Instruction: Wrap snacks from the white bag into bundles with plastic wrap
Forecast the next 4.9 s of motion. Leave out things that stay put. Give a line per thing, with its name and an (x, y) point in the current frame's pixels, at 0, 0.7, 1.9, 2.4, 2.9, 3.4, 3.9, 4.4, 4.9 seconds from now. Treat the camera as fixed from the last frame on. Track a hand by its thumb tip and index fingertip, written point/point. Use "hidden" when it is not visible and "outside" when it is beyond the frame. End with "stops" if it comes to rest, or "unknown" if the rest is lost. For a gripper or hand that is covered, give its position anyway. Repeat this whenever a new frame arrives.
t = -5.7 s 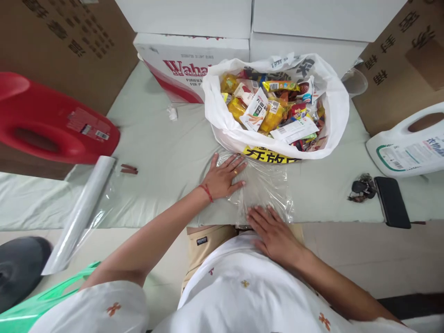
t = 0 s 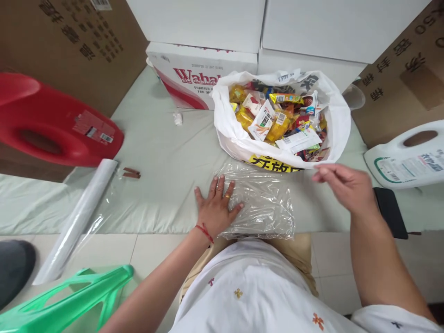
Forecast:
flat white snack packet: (298, 142) (297, 187) (245, 197) stops
red snack stick packet: hidden (308, 162) (255, 191) (254, 195) (254, 195) (254, 195) (256, 190) (271, 190) (254, 196)
dark brown snack packet: hidden hidden hidden (294, 145) (333, 126) (249, 197) stops
right hand: (315, 171)/(308, 164) (314, 176)/(300, 175) (253, 206)/(258, 190) (305, 150)/(294, 142) (322, 141)/(317, 132) (251, 193)/(250, 184) (254, 210)/(261, 184) (273, 210)/(273, 191) (250, 210)/(259, 189)

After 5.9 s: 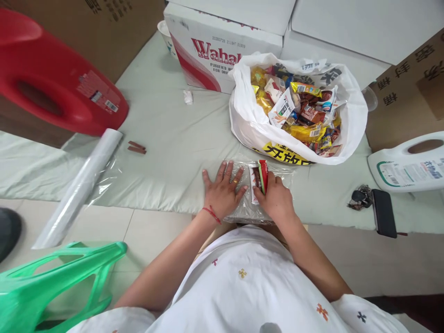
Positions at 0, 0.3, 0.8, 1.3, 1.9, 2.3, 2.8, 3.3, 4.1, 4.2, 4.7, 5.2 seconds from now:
yellow snack bar: (306, 90) (306, 90) (306, 90) (306, 90) (306, 90) (306, 90) (306, 90) (306, 90) (298, 84) (303, 74) (277, 183) (270, 185)
white biscuit stick packet: (282, 108) (282, 108) (282, 108) (282, 108) (282, 108) (278, 116) (362, 82) (326, 122) (324, 130) stops
red patterned snack packet: hidden hidden hidden (314, 143) (341, 124) (335, 131) (328, 141) hidden hidden hidden hidden hidden
right hand: (256, 187)/(266, 176) (247, 185)/(265, 170) (315, 146)/(306, 140) (308, 143)/(301, 138) (332, 133)/(331, 133) (289, 119)/(276, 106) (354, 91)/(359, 87) (341, 106)/(339, 102) (304, 87)/(308, 86) (312, 83)/(313, 75) (272, 184)/(276, 189) (272, 187)/(273, 184)

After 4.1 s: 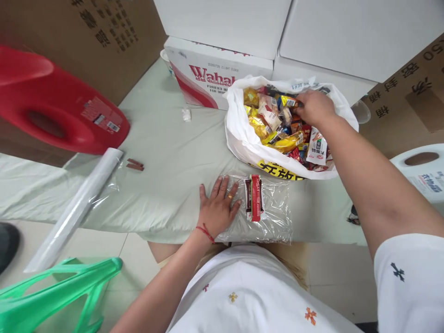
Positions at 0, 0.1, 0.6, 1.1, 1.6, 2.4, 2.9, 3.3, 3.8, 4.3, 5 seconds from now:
clear plastic wrap sheet: (257, 208) (257, 208) (257, 208) (257, 208) (257, 208) (248, 206) (247, 206) (265, 205) (269, 206) (269, 205) (265, 208)
red snack stick packet: (256, 197) (256, 197) (256, 197) (256, 197) (256, 197) (256, 197) (256, 197) (256, 197) (256, 197) (255, 186) (251, 196)
yellow snack bar: (290, 102) (294, 93) (273, 198) (267, 199) (271, 205) (267, 198) (266, 198) (266, 198) (266, 198) (267, 187) (263, 201)
left hand: (238, 200)/(238, 184) (239, 200)/(238, 184) (238, 200)/(239, 184) (238, 199)/(239, 183) (238, 200)/(239, 183) (223, 195)/(222, 181) (221, 176)/(220, 177) (249, 167)/(243, 166) (258, 181)/(259, 176) (277, 216)/(279, 208) (259, 232)/(267, 228)
right hand: (296, 104)/(301, 103) (303, 101)/(304, 94) (267, 200)/(272, 204) (269, 202)/(270, 198) (277, 217)/(274, 212) (269, 201)/(266, 197) (221, 236)/(221, 236) (263, 235)/(263, 238) (270, 235)/(267, 242) (277, 185)/(272, 179) (297, 183)/(294, 186)

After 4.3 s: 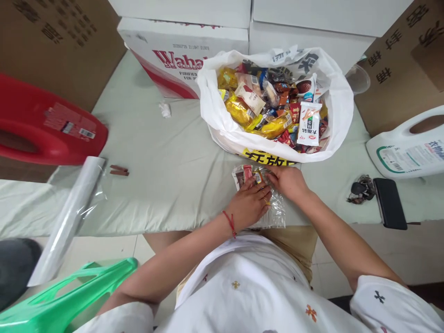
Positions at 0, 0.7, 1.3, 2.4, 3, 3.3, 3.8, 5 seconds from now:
clear plastic wrap sheet: (264, 194) (260, 197) (260, 196) (256, 194) (261, 203) (258, 210) (250, 207) (248, 205)
red snack stick packet: (248, 177) (245, 187) (247, 190) (250, 188) (249, 184) (251, 185) (251, 194) (249, 203)
dark brown snack packet: (241, 179) (238, 188) (240, 189) (243, 187) (240, 182) (242, 183) (244, 185) hidden
yellow snack bar: (259, 177) (256, 191) (258, 194) (258, 195) (255, 201) (255, 203) (252, 209) (257, 202)
left hand: (271, 205)/(273, 196) (254, 223)/(262, 218) (250, 227)/(258, 223) (250, 227)/(263, 222) (245, 214)/(262, 215) (250, 219)/(267, 215) (245, 207)/(252, 208) (254, 191)/(259, 190)
right hand: (269, 173)/(265, 168) (290, 169)/(288, 172) (256, 167)/(253, 169) (284, 180)/(275, 179) (257, 235)/(263, 238) (257, 226)/(263, 230) (250, 214)/(251, 218) (247, 237)/(236, 236)

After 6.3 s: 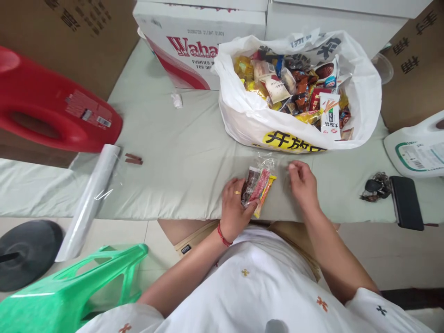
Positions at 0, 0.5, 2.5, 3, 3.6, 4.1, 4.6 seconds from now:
clear plastic wrap sheet: (258, 186) (259, 186) (423, 23) hidden hidden hidden hidden
plastic wrap roll: (89, 202) (89, 202) (89, 202) (89, 202) (105, 191) (195, 190) (200, 188)
yellow snack bar: (265, 195) (265, 195) (436, 10) hidden hidden hidden hidden
left hand: (256, 199)/(249, 181) (256, 188)/(249, 184) (251, 199)/(254, 196) (116, 204)/(110, 200) (124, 223)/(110, 231) (197, 206)/(209, 209) (208, 189)/(217, 187)
right hand: (284, 166)/(282, 167) (258, 163)/(256, 164) outside (344, 196)/(341, 186) (239, 193)/(236, 188) (206, 154)/(211, 171) (202, 154)/(219, 172)

